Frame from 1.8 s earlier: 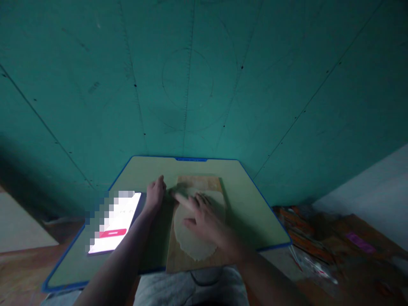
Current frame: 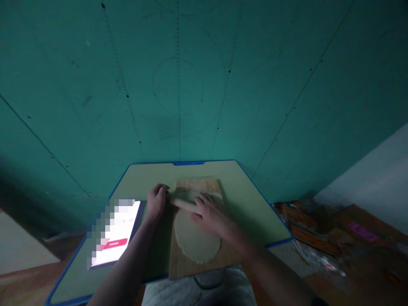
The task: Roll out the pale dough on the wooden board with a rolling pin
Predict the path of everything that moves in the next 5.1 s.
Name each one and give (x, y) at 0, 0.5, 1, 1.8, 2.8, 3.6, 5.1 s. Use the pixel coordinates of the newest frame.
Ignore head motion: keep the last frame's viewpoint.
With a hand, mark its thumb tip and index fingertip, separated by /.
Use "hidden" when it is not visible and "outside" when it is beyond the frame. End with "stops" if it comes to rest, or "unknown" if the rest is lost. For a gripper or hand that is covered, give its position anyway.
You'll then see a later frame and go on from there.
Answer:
wooden rolling pin: (193, 208) (193, 211) (195, 213) (195, 214) (197, 218) (205, 210) (204, 210)
left hand: (166, 187)/(169, 190) (166, 187)/(169, 191) (174, 191)/(175, 193) (173, 190)/(175, 193) (173, 190)/(176, 192) (183, 202)/(186, 202) (213, 213)/(207, 203)
right hand: (190, 216)/(193, 201) (192, 217)/(192, 203) (195, 215)/(192, 202) (192, 217)/(188, 203) (192, 236)/(192, 212) (232, 198)/(225, 198) (238, 199)/(234, 202)

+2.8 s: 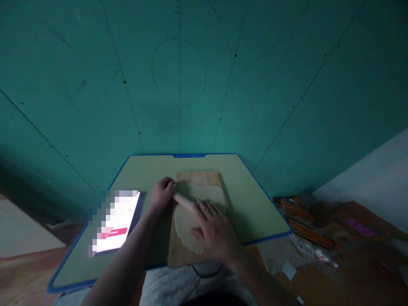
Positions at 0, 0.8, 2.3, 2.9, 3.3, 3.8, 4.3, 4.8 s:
wooden rolling pin: (197, 211) (205, 203) (204, 203) (201, 201) (201, 207) (199, 211) (199, 213) (194, 215)
left hand: (173, 182)/(176, 185) (183, 194)/(186, 194) (213, 206)/(207, 196) (210, 202)/(204, 192) (212, 214)/(206, 197) (217, 232)/(206, 205) (213, 235)/(207, 210) (201, 237)/(194, 211)
right hand: (191, 227)/(192, 204) (232, 192)/(225, 191) (238, 194)/(234, 196) (234, 195)/(229, 196) (231, 195)/(225, 203) (230, 197)/(226, 206) stops

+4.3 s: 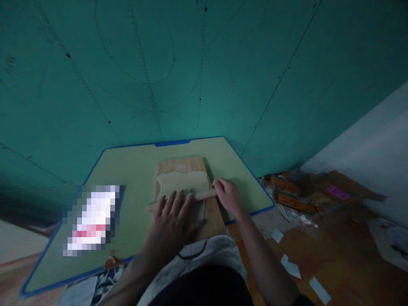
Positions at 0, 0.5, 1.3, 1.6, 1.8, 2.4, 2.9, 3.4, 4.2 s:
wooden rolling pin: (184, 200) (178, 202) (174, 199) stops
left hand: (198, 219)/(191, 196) (185, 223)/(177, 199) (163, 211)/(161, 198) stops
right hand: (215, 181)/(211, 189) (215, 184)/(212, 189) (210, 236)/(200, 223) (211, 236)/(200, 226) (211, 235)/(202, 226) (215, 235)/(205, 229) (211, 234)/(200, 225) (217, 228)/(211, 228) (218, 216)/(219, 219)

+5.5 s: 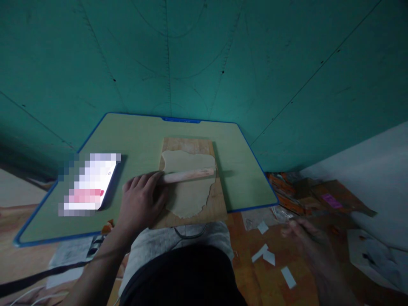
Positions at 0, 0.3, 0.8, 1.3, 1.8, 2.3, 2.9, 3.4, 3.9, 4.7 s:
wooden rolling pin: (177, 177) (178, 177) (173, 172) (140, 167) (144, 170) stops
left hand: (165, 188)/(163, 174) (165, 187)/(163, 174) (156, 184)/(158, 177) (138, 179)/(136, 174) (141, 178)/(144, 175) (140, 180)/(144, 179) stops
right hand: (284, 220)/(286, 228) (273, 230)/(281, 245) (264, 239)/(268, 243) unknown

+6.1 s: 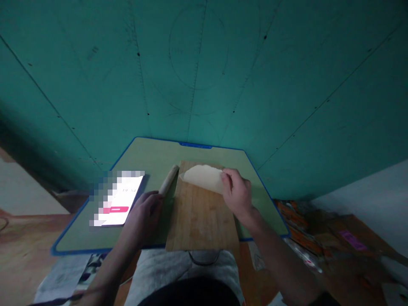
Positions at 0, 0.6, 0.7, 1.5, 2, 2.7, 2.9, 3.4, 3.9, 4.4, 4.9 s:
wooden rolling pin: (164, 189) (164, 190) (164, 190) (164, 189) (164, 189) (165, 189) (164, 189) (164, 188) (164, 195) (191, 219) (192, 227)
pale sheet of dough: (206, 178) (225, 177) (217, 186) (206, 195) (208, 185) (201, 206) (199, 207) (199, 206) (203, 203) stops
left hand: (160, 201)/(164, 199) (160, 201)/(164, 199) (161, 201)/(164, 200) (160, 201)/(163, 200) (161, 201)/(164, 200) (160, 202)/(163, 201) (160, 202)/(163, 201) (161, 201)/(161, 197) (159, 209)/(159, 191) (180, 223)/(183, 205) (182, 238)/(182, 211)
right hand: (222, 174)/(217, 175) (242, 133)/(238, 135) (224, 143)/(223, 143) (191, 200)/(193, 180) (195, 182)/(200, 167) (187, 218)/(189, 193) (190, 204)/(191, 184) (197, 210)/(197, 190) (227, 201)/(219, 191) (201, 192)/(201, 186) (207, 203)/(203, 196)

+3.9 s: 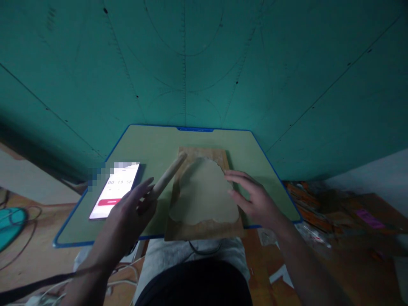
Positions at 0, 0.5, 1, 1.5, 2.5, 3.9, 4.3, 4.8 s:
wooden rolling pin: (161, 185) (191, 207) (192, 217) (193, 218) (194, 220) (195, 202) (195, 211) (196, 223)
left hand: (155, 200)/(156, 182) (180, 212)/(182, 194) (182, 227)/(181, 201) (181, 228)/(180, 202) (185, 233)/(183, 212) (187, 198)/(183, 181) (186, 226)/(183, 196) (182, 259)/(185, 224)
right hand: (229, 189)/(220, 178) (202, 180)/(201, 173) (208, 191)/(204, 183) (208, 193)/(208, 184) (206, 204)/(203, 188) (208, 178)/(206, 169) (209, 193)/(207, 179) (216, 205)/(212, 193)

